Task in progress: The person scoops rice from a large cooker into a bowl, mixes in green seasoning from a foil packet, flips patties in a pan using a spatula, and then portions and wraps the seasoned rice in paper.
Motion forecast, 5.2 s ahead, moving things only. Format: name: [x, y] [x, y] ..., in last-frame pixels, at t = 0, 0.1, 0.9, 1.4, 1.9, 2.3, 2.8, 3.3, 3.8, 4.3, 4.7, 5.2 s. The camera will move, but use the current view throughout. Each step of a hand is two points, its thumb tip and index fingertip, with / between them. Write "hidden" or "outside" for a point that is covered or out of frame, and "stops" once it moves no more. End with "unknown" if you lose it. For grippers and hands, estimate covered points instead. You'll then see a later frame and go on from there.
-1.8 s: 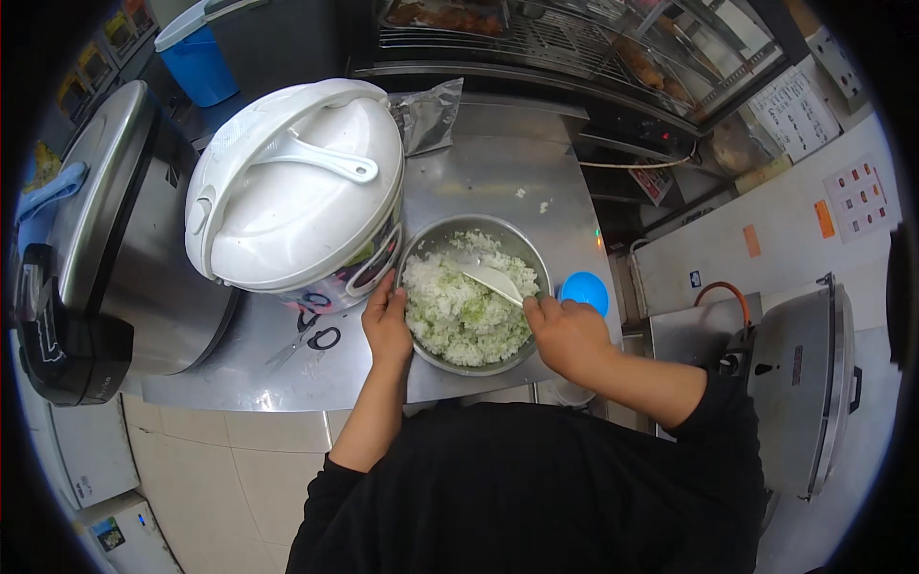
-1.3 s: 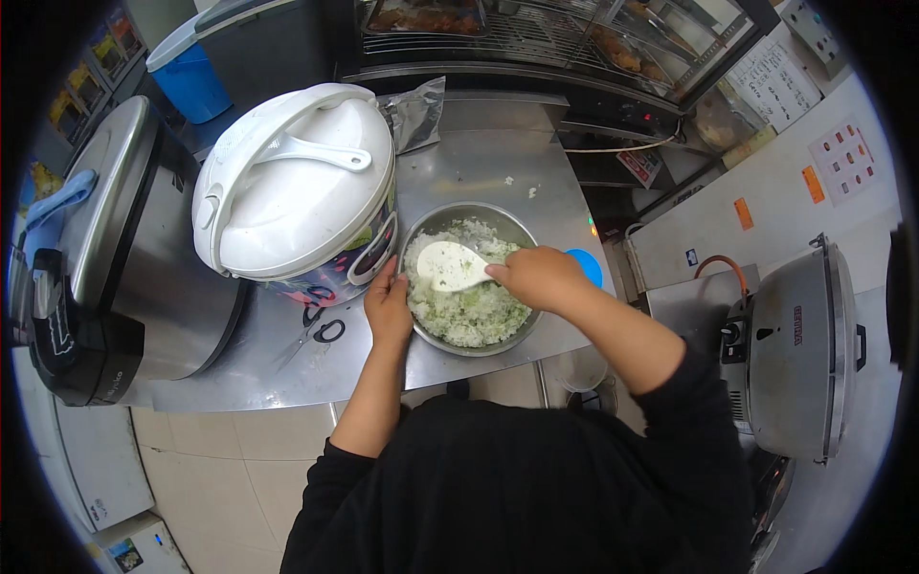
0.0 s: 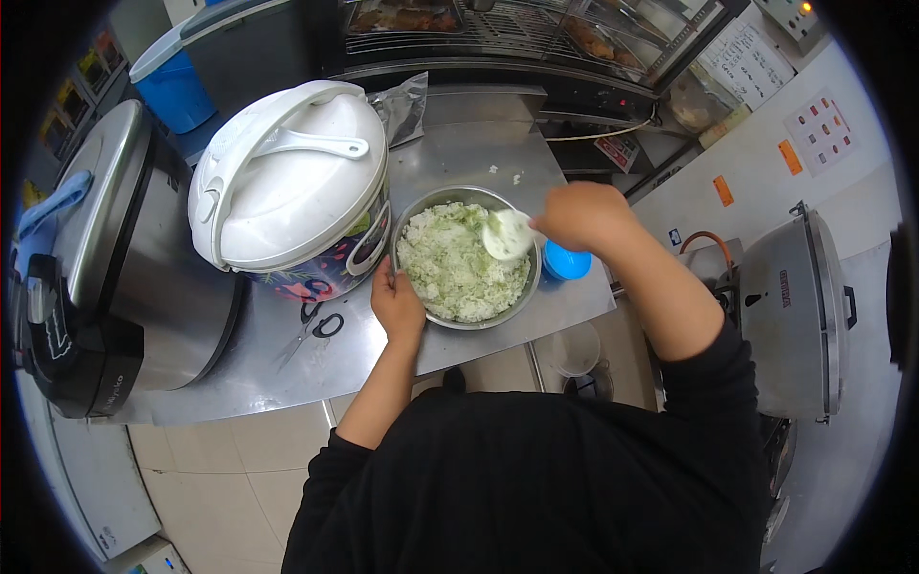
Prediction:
metal bowl of seasoned rice: [465, 258] [468, 259] [475, 225] stops
white rice paddle: [510, 234] [508, 266] [531, 232] stops
stack of white wrapping papers: hidden hidden hidden [265, 388] [289, 359] [313, 344] [304, 352] [320, 401] [410, 467] [470, 384] [442, 334] [424, 324]
white wrapping paper sheet: hidden hidden hidden hidden hidden hidden hidden hidden [423, 480] [482, 398] [462, 346] [437, 332]
left hand: [400, 268]/[390, 256] [406, 268]/[394, 254] [359, 426]/[360, 439] [337, 434]/[319, 426] [278, 382]/[269, 383] [293, 365]/[292, 364] [341, 347]/[337, 338] [297, 414]/[301, 405] [318, 518]/[330, 482] [381, 418]/[334, 369] [380, 361]/[340, 339] [361, 362]/[347, 354]
right hand: [532, 225]/[554, 225] [525, 262]/[543, 262] [463, 384]/[463, 376] [294, 415]/[306, 441] [309, 361]/[314, 333] [332, 315]/[334, 311] [329, 324]/[325, 325] [352, 360]/[348, 356] [463, 443]/[450, 431] [545, 360]/[529, 335] [497, 287]/[489, 294] [466, 287]/[458, 287]

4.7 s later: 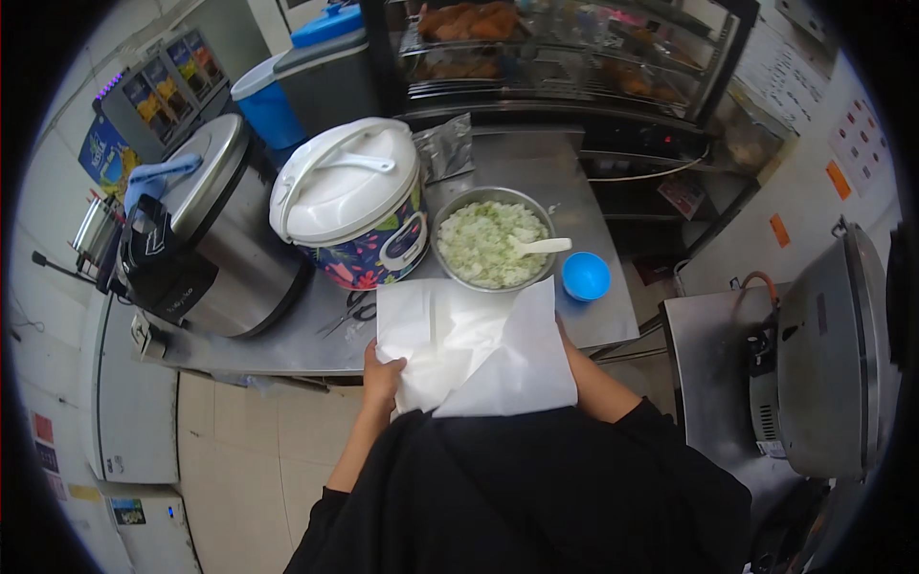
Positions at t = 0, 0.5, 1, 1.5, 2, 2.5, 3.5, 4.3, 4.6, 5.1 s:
metal bowl of seasoned rice: [494, 240] [494, 240] [494, 240] [494, 240] [494, 240] [494, 240] [494, 240] [494, 240] [494, 240] [494, 216]
stack of white wrapping papers: [462, 344] [450, 335] [447, 329] [449, 334] [449, 336] [444, 339] [444, 339] [451, 343] [447, 341] [450, 330]
white wrapping paper sheet: [481, 359] [462, 345] [457, 354] [461, 354] [447, 352] [438, 350] [443, 352] [456, 349] [449, 347] [453, 334]
left hand: [404, 359]/[376, 338] [390, 359]/[379, 350] [408, 367]/[400, 347] [457, 388]/[441, 336] [415, 368]/[413, 369] [389, 385]/[362, 367] [377, 315]/[374, 302] [419, 360]/[400, 332] [407, 348]/[363, 322] [413, 348]/[370, 311]
right hand: [518, 308]/[512, 315] [494, 307]/[489, 309] [460, 322]/[462, 318] [455, 321]/[455, 313] [459, 305]/[466, 304] [480, 309]/[476, 303] [498, 325]/[492, 318] [504, 327]/[504, 310] [475, 315]/[481, 298] [479, 285]/[491, 265]

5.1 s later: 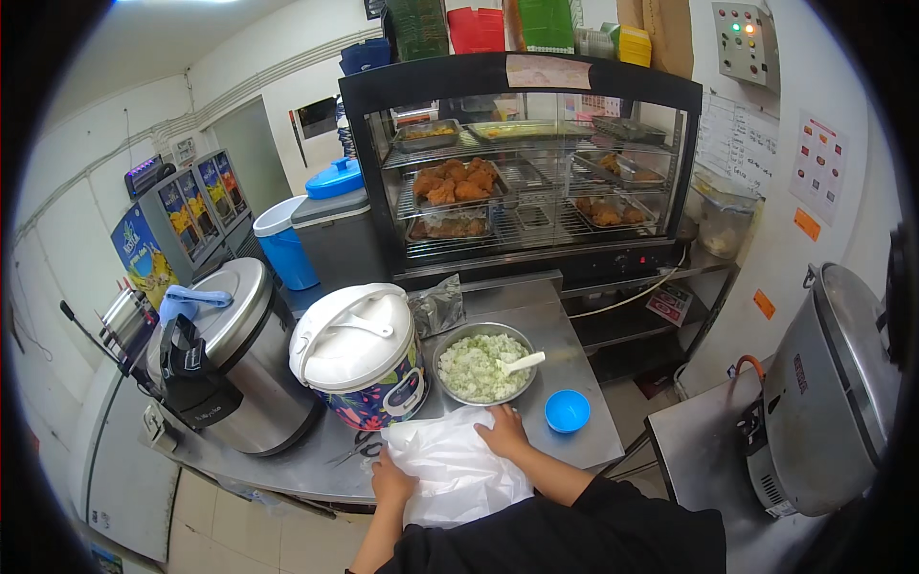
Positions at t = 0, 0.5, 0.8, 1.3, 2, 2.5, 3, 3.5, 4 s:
small blue cup: [566, 412] [566, 412] [566, 412] [566, 412] [565, 412] [579, 407] [577, 410] [575, 389] [582, 375]
stack of white wrapping papers: [451, 464] [459, 462] [466, 463] [477, 458] [483, 463] [491, 451] [484, 448] [485, 445] [495, 430]
white wrapping paper sheet: [454, 466] [462, 464] [467, 465] [476, 459] [484, 463] [494, 451] [488, 450] [488, 446] [496, 429]
left hand: [417, 478]/[378, 445] [418, 479]/[378, 441] [417, 471]/[381, 429] [430, 431]/[438, 391] [460, 427]/[485, 398] [472, 427]/[475, 395] [476, 508]/[490, 467] [476, 495]/[491, 467] unknown
right hand: [476, 423]/[486, 406] [496, 441]/[513, 415] [510, 452]/[535, 422] [518, 486]/[532, 459] [581, 411]/[599, 394] [594, 416]/[597, 398] [594, 416]/[596, 401] [593, 399]/[593, 380] [597, 387]/[596, 368]

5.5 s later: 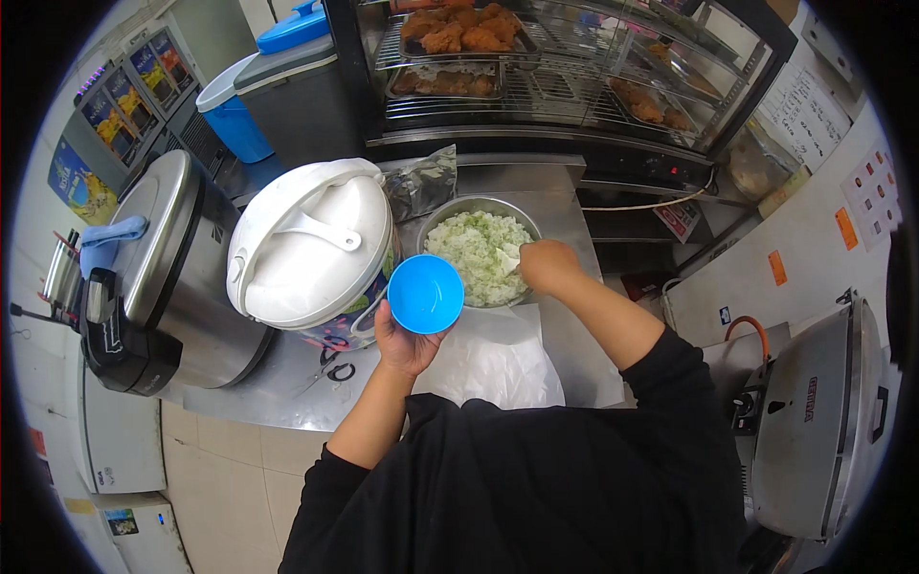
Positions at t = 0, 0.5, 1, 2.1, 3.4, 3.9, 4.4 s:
white rice paddle: [511, 255] [534, 228] [532, 238] [520, 202] [553, 224] [502, 210] [513, 192]
small blue cup: [425, 294] [439, 230] [445, 223] [474, 199] [480, 216] [483, 215] [474, 196]
left hand: [376, 293]/[425, 268] [429, 229]/[418, 220] [428, 225]/[417, 218] [452, 180]/[472, 181] [479, 200]/[462, 193] [470, 198]/[479, 186] [467, 201]/[461, 170]
right hand: [527, 268]/[533, 263] [553, 231]/[558, 226] [535, 236]/[550, 237] [558, 232]/[564, 232] [569, 236]/[575, 240] [529, 265]/[529, 256] [557, 216]/[558, 226]

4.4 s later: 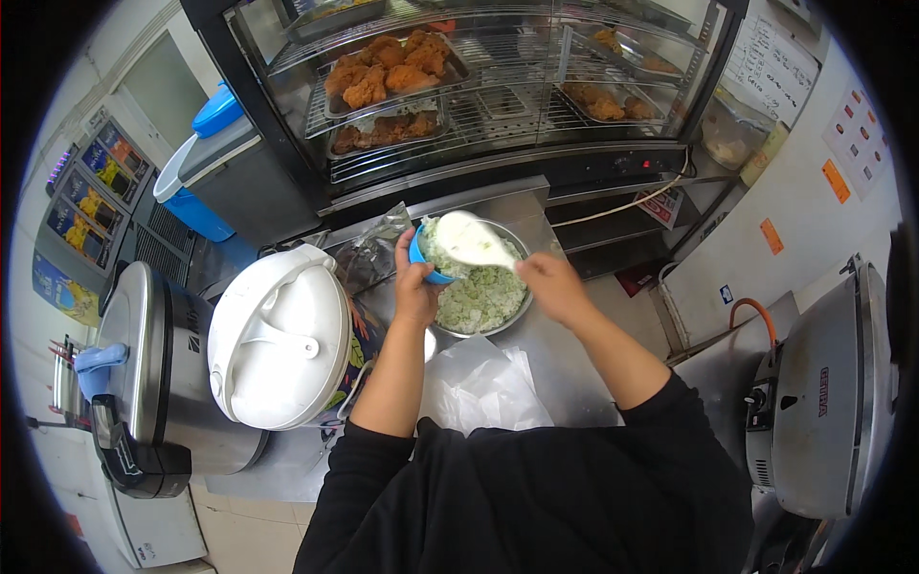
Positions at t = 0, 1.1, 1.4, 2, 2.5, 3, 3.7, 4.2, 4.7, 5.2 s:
white rice paddle: [472, 241] [452, 255] [453, 273] [446, 259] [455, 255] [487, 266] [492, 282] stops
small blue cup: [432, 254] [439, 271] [441, 265] [433, 256] [431, 250] [405, 254] [511, 390] [455, 422] [517, 366] [553, 357]
white wrapping paper sheet: [480, 387] [480, 387] [480, 387] [480, 387] [480, 387] [480, 387] [480, 387] [480, 387] [480, 387] [465, 411]
molded rice ball: hidden hidden hidden hidden hidden [406, 251] [511, 389] [483, 411] [456, 432] [456, 432]
left hand: [426, 263]/[415, 227] [425, 275]/[419, 233] [405, 252]/[421, 233] [382, 242]/[412, 227] [407, 245]/[405, 230] [355, 247]/[397, 227] [449, 469]/[442, 446] [464, 478]/[456, 465] [447, 495]/[447, 473] [434, 477]/[431, 469]
right hand: [522, 259]/[526, 266] [493, 276]/[498, 303] [494, 287]/[507, 306] [492, 268]/[503, 295] [489, 278]/[487, 306] [516, 268]/[526, 276] [533, 352]/[501, 355] [461, 437]/[439, 412] [531, 351]/[515, 337] [587, 355]/[597, 332]

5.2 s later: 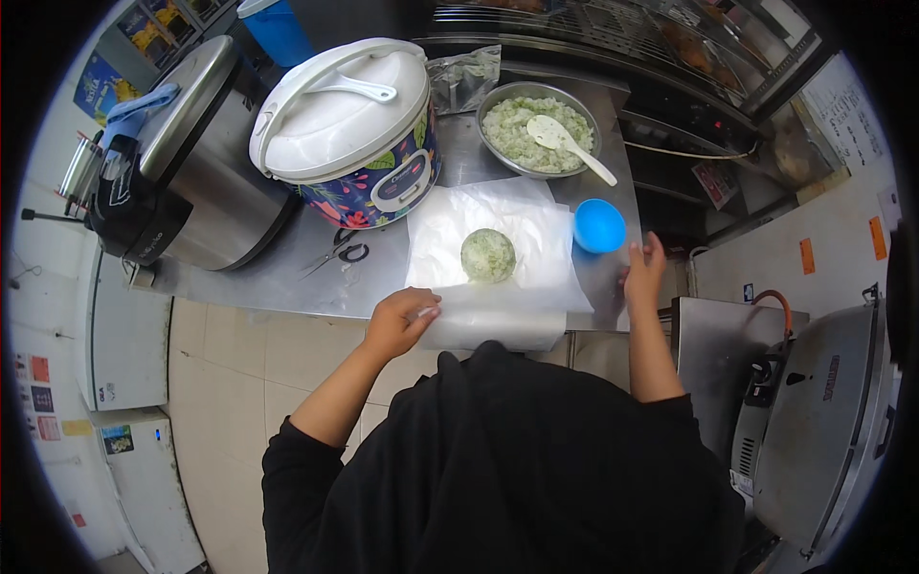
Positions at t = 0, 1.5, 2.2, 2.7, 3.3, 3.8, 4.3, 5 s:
white wrapping paper sheet: [494, 251] [494, 262] [491, 288] [487, 286] [490, 280] [482, 286] [480, 250] [359, 55]
molded rice ball: [488, 255] [488, 255] [473, 279] [480, 281] [483, 278] [480, 283] [486, 251] [358, 34]
left hand: [437, 314]/[437, 304] [483, 313]/[498, 287] [482, 311]/[494, 285] [438, 294]/[446, 285] [453, 270]/[455, 246] [454, 291]/[452, 269] [460, 221]/[480, 231] [305, 17]/[329, 20]
right hand: [624, 247]/[636, 234] [514, 216]/[516, 203] [514, 291]/[517, 290] [521, 298]/[516, 292] [519, 271]/[518, 247] [507, 288]/[506, 268] [511, 249]/[502, 225] [495, 298]/[499, 257]

